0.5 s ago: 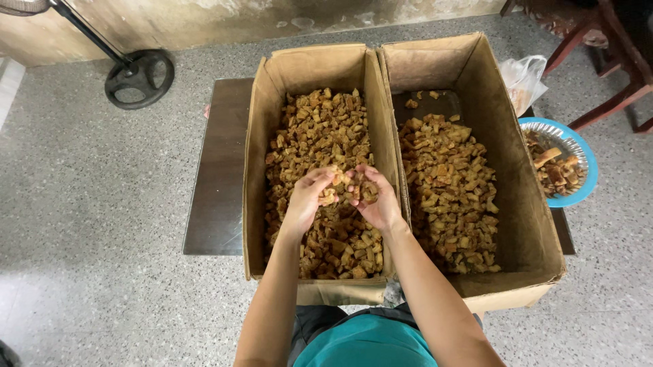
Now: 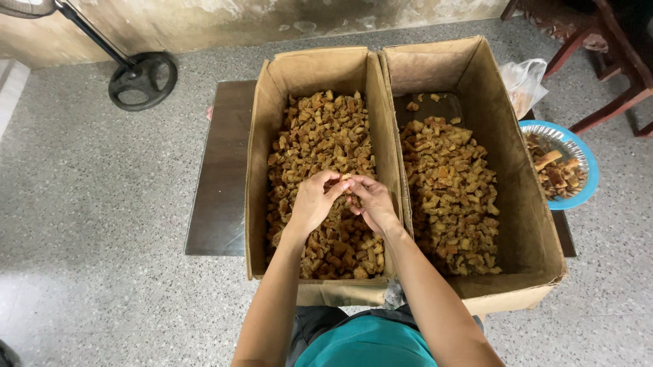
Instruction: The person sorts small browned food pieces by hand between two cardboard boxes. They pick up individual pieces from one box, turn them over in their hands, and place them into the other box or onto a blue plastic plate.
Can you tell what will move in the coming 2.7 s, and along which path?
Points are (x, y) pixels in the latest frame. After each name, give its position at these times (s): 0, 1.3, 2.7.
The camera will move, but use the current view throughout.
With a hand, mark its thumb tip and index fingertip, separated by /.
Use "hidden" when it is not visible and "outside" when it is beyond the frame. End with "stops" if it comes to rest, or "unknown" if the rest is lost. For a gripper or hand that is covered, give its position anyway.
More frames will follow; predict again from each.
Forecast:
handful of browned food pieces: (354, 200) (455, 149) hidden
browned food piece: (345, 178) (341, 188) (333, 184)
left hand: (347, 183)/(339, 178) (327, 181)/(336, 176) (319, 178)/(329, 172)
right hand: (352, 182)/(347, 181) (473, 136)/(458, 138) (353, 178)/(343, 174)

